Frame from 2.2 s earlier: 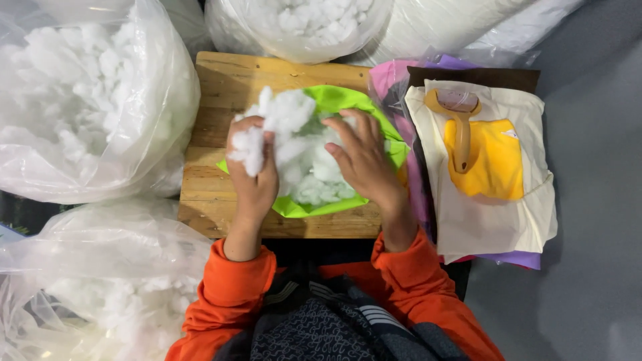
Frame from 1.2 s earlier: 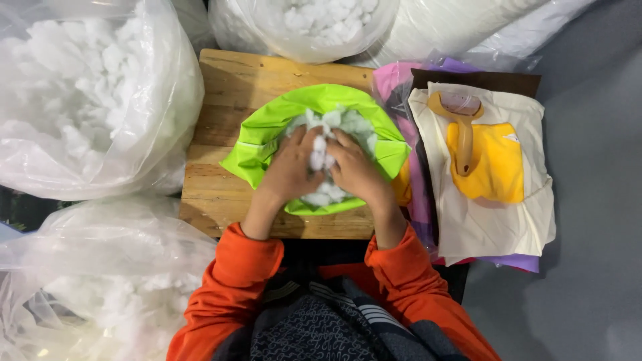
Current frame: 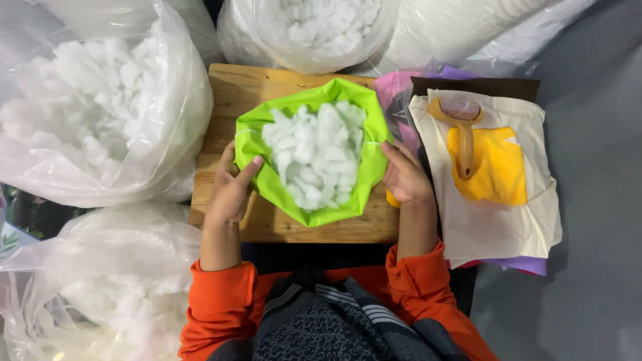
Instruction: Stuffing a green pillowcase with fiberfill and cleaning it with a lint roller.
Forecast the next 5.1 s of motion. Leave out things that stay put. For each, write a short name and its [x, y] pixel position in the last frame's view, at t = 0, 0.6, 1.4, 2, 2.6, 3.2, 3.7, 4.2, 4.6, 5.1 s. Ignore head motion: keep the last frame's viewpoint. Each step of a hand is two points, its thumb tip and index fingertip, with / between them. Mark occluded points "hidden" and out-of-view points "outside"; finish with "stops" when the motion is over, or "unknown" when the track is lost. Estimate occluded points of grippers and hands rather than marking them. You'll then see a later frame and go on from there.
clump of white fiberfill: hidden hidden hidden hidden hidden hidden hidden [160, 311] [133, 287] [176, 288]
left hand: [259, 158]/[245, 137] [248, 162]/[240, 136] [303, 164]/[313, 156] [327, 188]/[330, 166] [324, 150]/[327, 140] [152, 279]/[153, 259] [177, 346]/[93, 303] [190, 346]/[134, 280] [126, 321]/[100, 301] [206, 333]/[151, 241]
right hand: [380, 142]/[373, 131] [420, 142]/[419, 134] [338, 162]/[327, 151] [334, 161]/[327, 154] [347, 184]/[337, 177] [243, 256]/[232, 254] [167, 323]/[124, 306] [162, 326]/[154, 315] [151, 309]/[156, 270] [190, 313]/[201, 291]

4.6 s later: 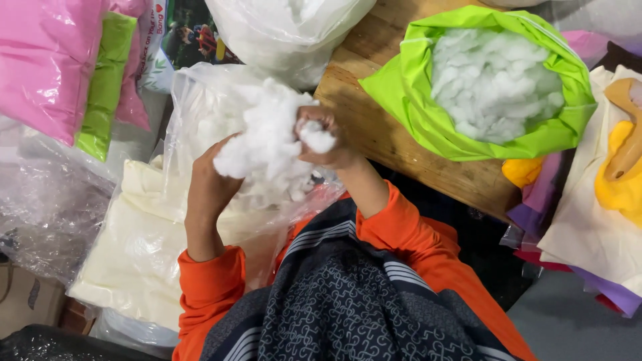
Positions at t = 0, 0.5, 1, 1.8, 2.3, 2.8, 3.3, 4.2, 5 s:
clump of white fiberfill: [271, 135] [351, 135] [513, 65] [492, 58] [541, 65] [490, 99] hidden hidden hidden
left hand: [250, 163]/[240, 136] [368, 183]/[351, 80] [477, 41]/[503, 45] [495, 55]/[516, 34] [535, 34]/[523, 41] [453, 92]/[476, 79] [474, 82]/[501, 67] [521, 92]/[521, 90] [427, 39]/[419, 33]
right hand: [285, 157]/[296, 128] [353, 162]/[354, 153] [556, 109]/[559, 91] [513, 93]/[512, 78] [575, 90]/[576, 87] [518, 113]/[516, 77] [512, 97]/[514, 71] [531, 100]/[532, 84] [590, 93]/[563, 85]

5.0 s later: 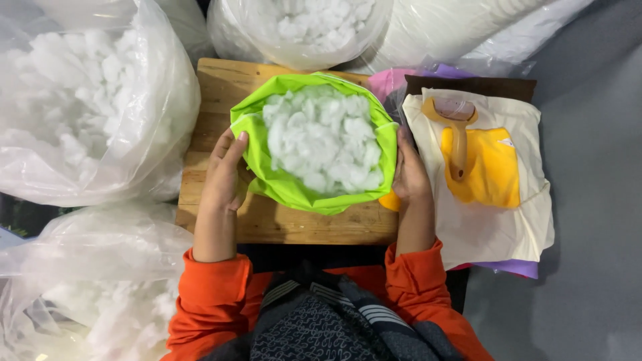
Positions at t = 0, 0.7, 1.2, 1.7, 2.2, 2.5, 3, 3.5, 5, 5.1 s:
green pillowcase: [315, 143] [326, 140] [325, 144] [324, 145] [311, 161] [313, 158] [307, 161] stops
clump of white fiberfill: hidden hidden hidden hidden hidden hidden hidden hidden [149, 285] [211, 248]
left hand: [243, 135]/[243, 126] [191, 122]/[208, 98] [167, 114]/[184, 80] [207, 112]/[194, 80] [217, 154]/[240, 140] [247, 161]/[236, 107] [233, 195]/[215, 150] [105, 351]/[100, 331] [137, 270]/[141, 252] [206, 220]/[198, 215]
right hand: [395, 131]/[380, 126] [450, 121]/[445, 123] [451, 120]/[446, 108] [454, 111]/[433, 101] [427, 129]/[446, 107] [328, 212]/[327, 195] [343, 205]/[344, 199] [136, 343]/[118, 335] [142, 358]/[163, 298] [196, 310]/[221, 255]

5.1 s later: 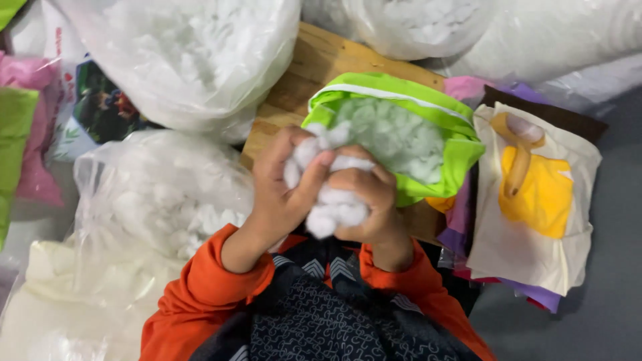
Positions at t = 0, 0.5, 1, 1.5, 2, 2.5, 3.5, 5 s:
clump of white fiberfill: [327, 180] [418, 124] [403, 127] [408, 124] hidden hidden hidden hidden
left hand: [329, 155]/[319, 150] [411, 137]/[417, 82] [380, 138]/[401, 112] [368, 134]/[382, 130] [354, 115]/[344, 99] [374, 120]/[384, 117] [215, 266]/[199, 228] [410, 104]/[414, 103]
right hand: [312, 227]/[329, 190] [416, 149]/[454, 119] [457, 133]/[443, 127] [441, 134]/[434, 132] [446, 126]/[448, 109] [417, 142]/[407, 137] [234, 261]/[201, 226] [450, 128]/[452, 120]

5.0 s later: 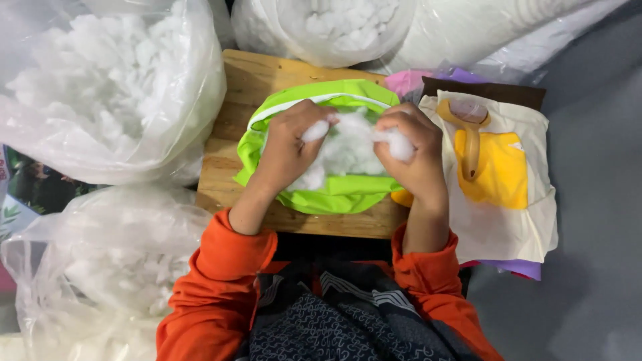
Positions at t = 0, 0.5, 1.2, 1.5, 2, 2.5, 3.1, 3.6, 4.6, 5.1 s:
clump of white fiberfill: [351, 138] [358, 132] [352, 133] [349, 123] [349, 113] [357, 125] hidden hidden hidden hidden
left hand: [331, 122]/[337, 120] [360, 140]/[356, 107] [344, 124]/[355, 113] [325, 94]/[329, 90] [298, 85]/[308, 73] [318, 149]/[337, 105] [318, 139]/[331, 110] [270, 194]/[271, 149] [293, 161]/[288, 152] [326, 158]/[322, 139]
right hand: [380, 135]/[378, 128] [391, 141]/[374, 105] [372, 134]/[360, 123] [358, 153]/[370, 118] [391, 113]/[399, 94] [384, 133]/[370, 108] [347, 153]/[337, 128] [395, 143]/[400, 118] [376, 153]/[374, 135] [408, 144]/[388, 149]

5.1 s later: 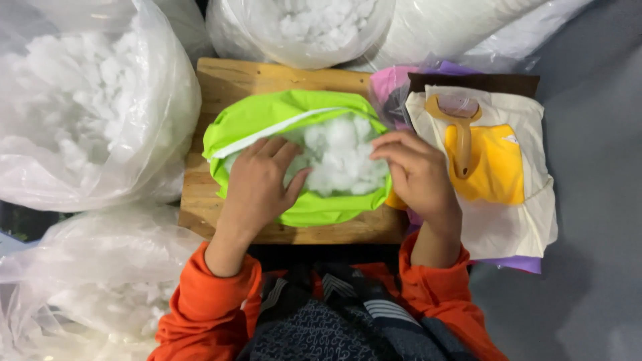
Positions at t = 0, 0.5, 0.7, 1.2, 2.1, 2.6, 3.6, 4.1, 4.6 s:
green pillowcase: [303, 157] [311, 157] [308, 153] [309, 154] [325, 167] [380, 114] [350, 183] [351, 185] [328, 172]
left hand: [305, 173]/[299, 153] [284, 164]/[293, 149] [317, 166]/[332, 135] [211, 168]/[215, 155] [143, 119]/[139, 106] [155, 228]/[147, 210] [292, 279]/[288, 274] [296, 286]/[292, 277] [227, 262]/[222, 248]
right hand: [390, 154]/[368, 161] [370, 153]/[370, 148] [336, 162]/[329, 157] [415, 127]/[398, 128] [535, 105]/[531, 101] [630, 145]/[631, 142] [294, 285]/[298, 281] [313, 285]/[303, 294] [444, 244]/[440, 241]

